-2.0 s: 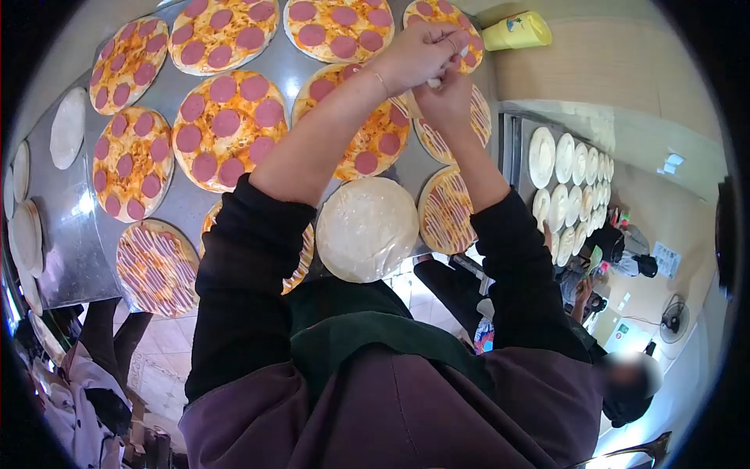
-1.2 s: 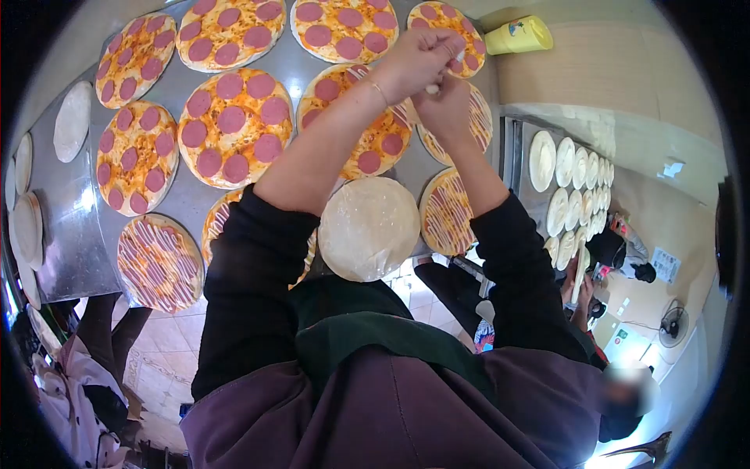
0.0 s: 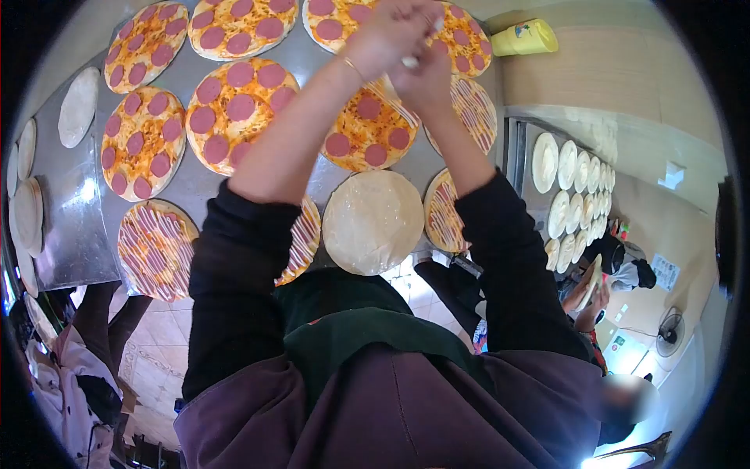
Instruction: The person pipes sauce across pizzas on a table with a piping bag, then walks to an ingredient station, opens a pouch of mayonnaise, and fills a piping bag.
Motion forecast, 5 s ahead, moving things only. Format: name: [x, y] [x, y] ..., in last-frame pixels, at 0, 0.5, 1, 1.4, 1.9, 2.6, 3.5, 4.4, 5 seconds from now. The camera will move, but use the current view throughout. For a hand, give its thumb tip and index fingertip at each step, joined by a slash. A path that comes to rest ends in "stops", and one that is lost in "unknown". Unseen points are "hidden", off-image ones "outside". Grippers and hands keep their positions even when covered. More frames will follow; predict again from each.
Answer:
piping bag of white sauce: [409, 61] [365, 32] [428, 95] [365, 53] [364, 62] [358, 75] [344, 86] [398, 129] [368, 121]
left hand: [432, 9]/[440, 21] outside [457, 50]/[461, 64] outside outside/[380, 8] outside/[382, 14] outside/[364, 35] [410, 66]/[420, 77] [374, 51]/[387, 65]
right hand: [386, 59]/[393, 46] [341, 26]/[349, 18] [402, 93]/[412, 87] [345, 45]/[352, 30] [345, 53]/[352, 39] [337, 65]/[340, 49] [326, 78]/[327, 64] [375, 129]/[375, 118] [350, 117]/[353, 106]

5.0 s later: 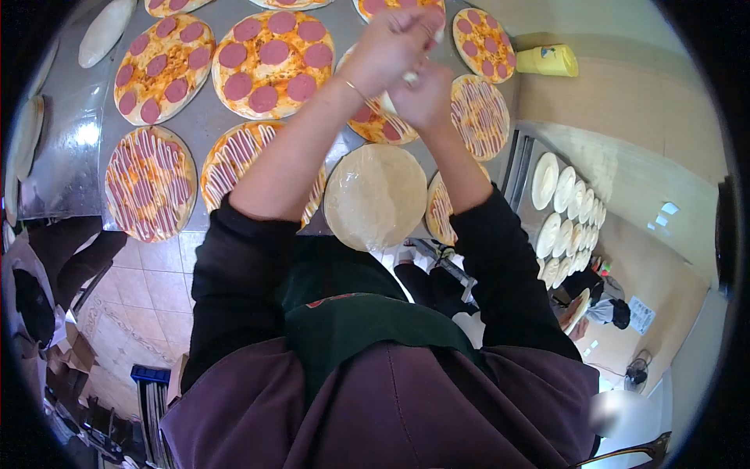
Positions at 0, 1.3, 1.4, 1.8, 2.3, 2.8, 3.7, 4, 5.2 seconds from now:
piping bag of white sauce: [409, 79] [392, 89] [407, 102] [378, 81] [380, 87] [441, 111] outside outside outside
left hand: [437, 15]/[443, 31] [420, 24]/[424, 44] [433, 40]/[437, 61] [404, 10]/[407, 37] [406, 20]/[414, 39] [493, 66]/[491, 89] outside outside outside
right hand: [389, 75]/[394, 67] [373, 86]/[377, 76] [381, 97]/[384, 89] [355, 75]/[360, 68] [356, 82]/[359, 73] [419, 94]/[423, 84] outside outside outside

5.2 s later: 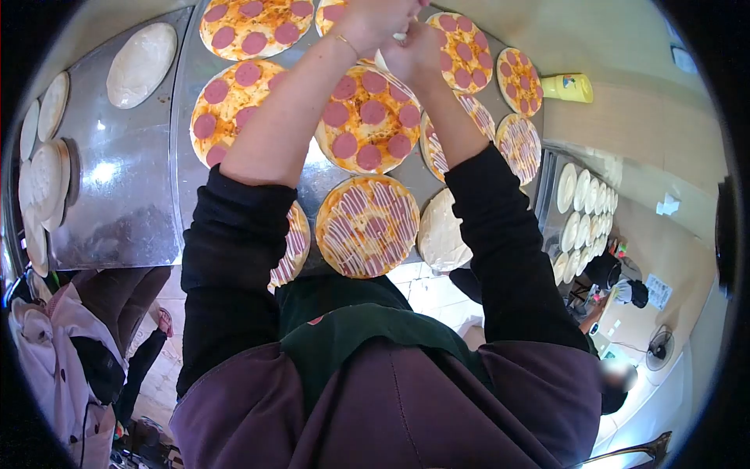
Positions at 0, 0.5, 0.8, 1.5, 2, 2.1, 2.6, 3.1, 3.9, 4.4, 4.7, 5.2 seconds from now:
piping bag of white sauce: [395, 40] [393, 40] [408, 60] [424, 83] [362, 41] [400, 72] [352, 56] [401, 93] [346, 77] [385, 108] [361, 98] [335, 91]
left hand: outside outside [436, 5]/[439, 20] [450, 29]/[453, 45] outside [434, 17]/[437, 30] outside/[386, 5] [432, 32]/[436, 49] outside/[374, 27] [413, 53]/[417, 69] [384, 32]/[396, 42] [354, 8]/[362, 33]
right hand: [382, 35]/[390, 31] [376, 39]/[387, 39] [388, 55]/[398, 52] [405, 76]/[407, 66] [346, 38]/[357, 37] [379, 66]/[386, 57] [337, 50]/[349, 44] [378, 87]/[388, 83] [329, 69]/[335, 57] [363, 103]/[369, 96] [342, 91]/[346, 81] [322, 86]/[325, 77]

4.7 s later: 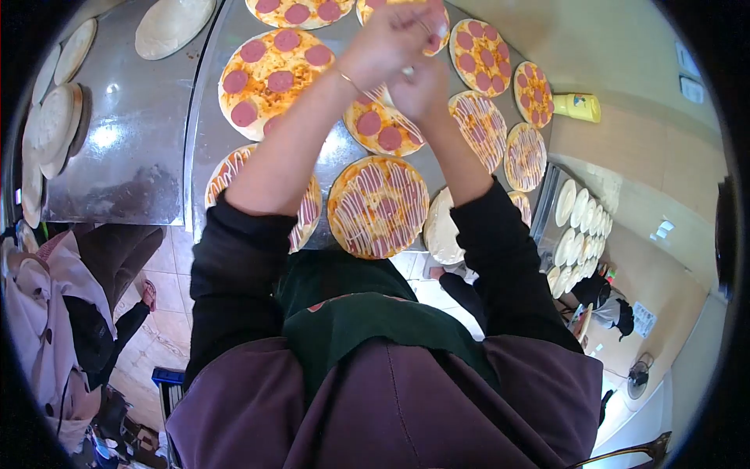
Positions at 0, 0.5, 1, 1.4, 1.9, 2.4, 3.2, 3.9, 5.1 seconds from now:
piping bag of white sauce: [405, 72] [387, 58] [423, 98] [411, 100] [376, 81] [376, 89] [392, 106] [402, 108] [312, 0]
left hand: [444, 15]/[449, 27] outside/[428, 11] [457, 48]/[456, 64] [440, 43]/[442, 59] [400, 16]/[408, 38] [399, 27]/[406, 43] [413, 48]/[422, 63] [426, 53]/[434, 71] outside
right hand: [385, 65]/[390, 57] [370, 55]/[373, 49] [402, 93]/[405, 91] [394, 93]/[398, 90] [360, 77]/[363, 73] [359, 87]/[361, 81] [371, 101]/[374, 95] [388, 101]/[388, 95] outside/[302, 1]

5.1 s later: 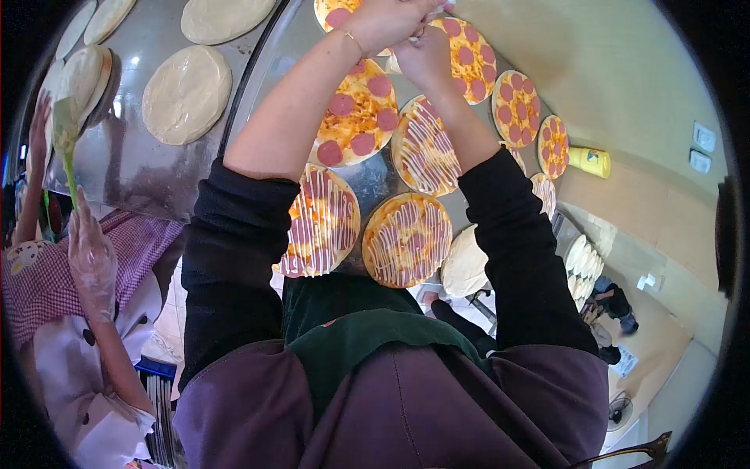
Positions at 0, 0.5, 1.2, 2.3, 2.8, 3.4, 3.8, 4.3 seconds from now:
piping bag of white sauce: [410, 41] [374, 28] [387, 43] [333, 24] [396, 75] [406, 94] [305, 41] [378, 84]
left hand: outside/[455, 5] outside outside outside [433, 19]/[442, 18] [432, 32]/[440, 33] outside [404, 23]/[416, 31]
right hand: [386, 30]/[391, 34] [358, 25]/[358, 20] [367, 38]/[374, 38] [315, 25]/[322, 22] [372, 68]/[381, 64] [378, 81]/[385, 70] [287, 40]/[300, 42] [353, 78]/[360, 66]

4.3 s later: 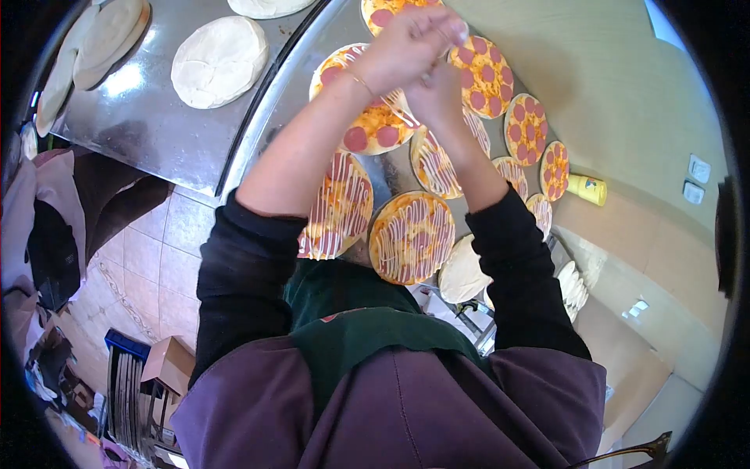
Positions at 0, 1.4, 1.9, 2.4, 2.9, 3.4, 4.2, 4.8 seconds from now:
piping bag of white sauce: [424, 76] [417, 98] [412, 112] [347, 63] [374, 92] [400, 127] [366, 106] [365, 113]
left hand: [463, 28]/[468, 37] [455, 47]/[458, 58] [447, 56]/[452, 69] outside/[378, 1] [400, 21]/[410, 32] [428, 66]/[435, 72] [393, 34]/[405, 50] [385, 43]/[397, 57]
right hand: [399, 69]/[405, 61] [393, 89]/[399, 92] [387, 99]/[395, 104] [322, 57]/[336, 63] [351, 84]/[357, 88] [369, 114]/[379, 118] [344, 100]/[350, 105] [341, 107]/[349, 112]

